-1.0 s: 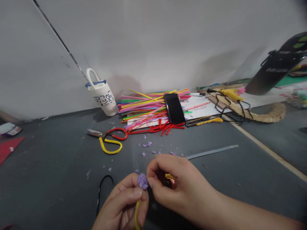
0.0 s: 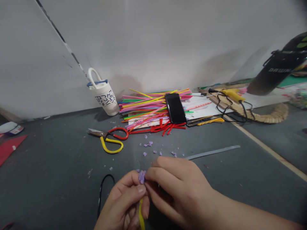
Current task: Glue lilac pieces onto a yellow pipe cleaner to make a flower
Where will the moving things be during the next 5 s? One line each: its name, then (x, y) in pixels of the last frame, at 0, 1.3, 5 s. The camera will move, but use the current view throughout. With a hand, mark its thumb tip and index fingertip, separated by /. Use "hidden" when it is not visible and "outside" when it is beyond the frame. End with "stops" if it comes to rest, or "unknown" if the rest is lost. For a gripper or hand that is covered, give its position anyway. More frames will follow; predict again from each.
yellow pipe cleaner with lilac flower head: (141, 198) (145, 185) (154, 191)
left hand: (147, 186)/(142, 192) (155, 183)/(146, 195) unknown
right hand: (148, 183)/(150, 191) (155, 186)/(152, 188) (158, 209)/(146, 194)

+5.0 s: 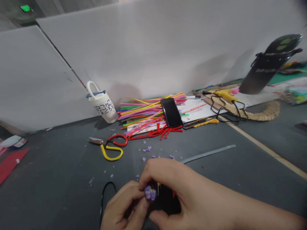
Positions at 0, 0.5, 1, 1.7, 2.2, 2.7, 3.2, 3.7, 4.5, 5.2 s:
yellow pipe cleaner with lilac flower head: (150, 194) (151, 193) (141, 190) (134, 194) (124, 197) (132, 204) (144, 202) (145, 204) (145, 205) (146, 207)
yellow hot glue gun: (169, 187) (169, 187) (169, 187) (170, 173) (174, 159) (166, 149) (157, 149) (157, 152) (156, 153) (155, 154)
right hand: (155, 212)/(143, 197) (155, 197)/(146, 199) (153, 189)/(142, 181) (173, 181)/(179, 180) (179, 173)/(181, 165) (154, 172)/(148, 170) (143, 176)/(144, 165) (147, 184)/(148, 180) (145, 184)/(143, 172) (142, 186)/(144, 170)

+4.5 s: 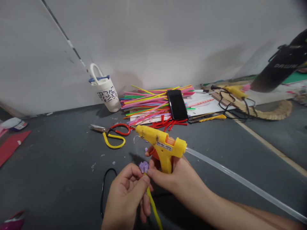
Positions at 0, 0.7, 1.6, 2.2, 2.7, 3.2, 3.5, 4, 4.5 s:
yellow pipe cleaner with lilac flower head: (149, 192) (150, 193) (133, 187) (130, 185) (131, 183) (133, 181) (134, 181) (131, 181) (118, 175)
yellow hot glue gun: (162, 143) (161, 144) (182, 159) (179, 177) (177, 176) (177, 177) (177, 177) (175, 171) (177, 157)
left hand: (152, 172)/(143, 183) (153, 173)/(143, 185) (135, 166)/(132, 174) (130, 162)/(127, 166) (131, 161)/(128, 166) (132, 162)/(127, 167) (132, 162)/(129, 167) (131, 162)/(128, 167) (118, 155)/(116, 163)
right hand: (149, 171)/(147, 160) (147, 173)/(148, 158) (163, 169)/(160, 171) (160, 183)/(160, 194) (155, 186)/(159, 191) (154, 186)/(155, 190) (154, 188)/(155, 188) (156, 181)/(162, 188) (174, 167)/(179, 174)

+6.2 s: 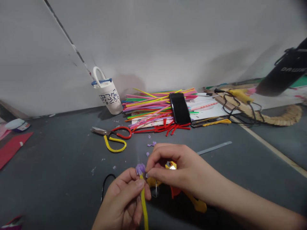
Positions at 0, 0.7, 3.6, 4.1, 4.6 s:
yellow pipe cleaner with lilac flower head: (141, 195) (143, 200) (142, 187) (143, 187) (135, 182)
right hand: (150, 173)/(149, 177) (147, 170)/(147, 178) (146, 195)/(140, 185) (148, 188)/(146, 185) (157, 166)/(155, 171)

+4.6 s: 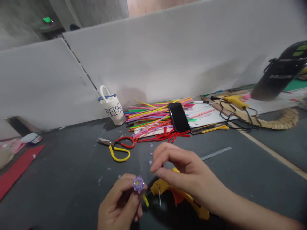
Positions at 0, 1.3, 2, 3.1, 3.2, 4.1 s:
yellow pipe cleaner with lilac flower head: (140, 187) (161, 205) (156, 192) (154, 199) (154, 199) (132, 184)
yellow hot glue gun: (173, 189) (173, 189) (173, 189) (173, 189) (173, 189) (171, 182)
left hand: (140, 187)/(142, 188) (155, 206)/(161, 204) (162, 201)/(156, 186) (161, 174)/(151, 179) (160, 174)/(152, 179) (132, 162)/(135, 168)
right hand: (157, 172)/(155, 176) (167, 213)/(163, 214) (158, 195)/(158, 195) (156, 179)/(154, 171) (154, 178)/(153, 170) (178, 190)/(182, 191)

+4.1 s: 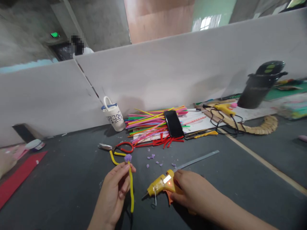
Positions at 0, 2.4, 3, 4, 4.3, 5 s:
yellow pipe cleaner with lilac flower head: (131, 182) (147, 190) (147, 190) (132, 182) (137, 186) (142, 188)
yellow hot glue gun: (166, 183) (182, 180) (182, 179) (171, 185) stops
small lilac piece: (157, 162) (157, 162) (157, 162) (157, 162) (157, 161) (153, 166)
left hand: (131, 163)/(134, 169) (151, 178)/(147, 180) (149, 176)/(147, 180) (132, 164)/(134, 171) (136, 168)/(139, 174) (143, 171)/(145, 181)
right hand: (172, 190)/(176, 191) (169, 188)/(172, 202) (174, 189)/(176, 200) (170, 184)/(182, 195) (157, 164)/(156, 158) (153, 170)/(152, 171)

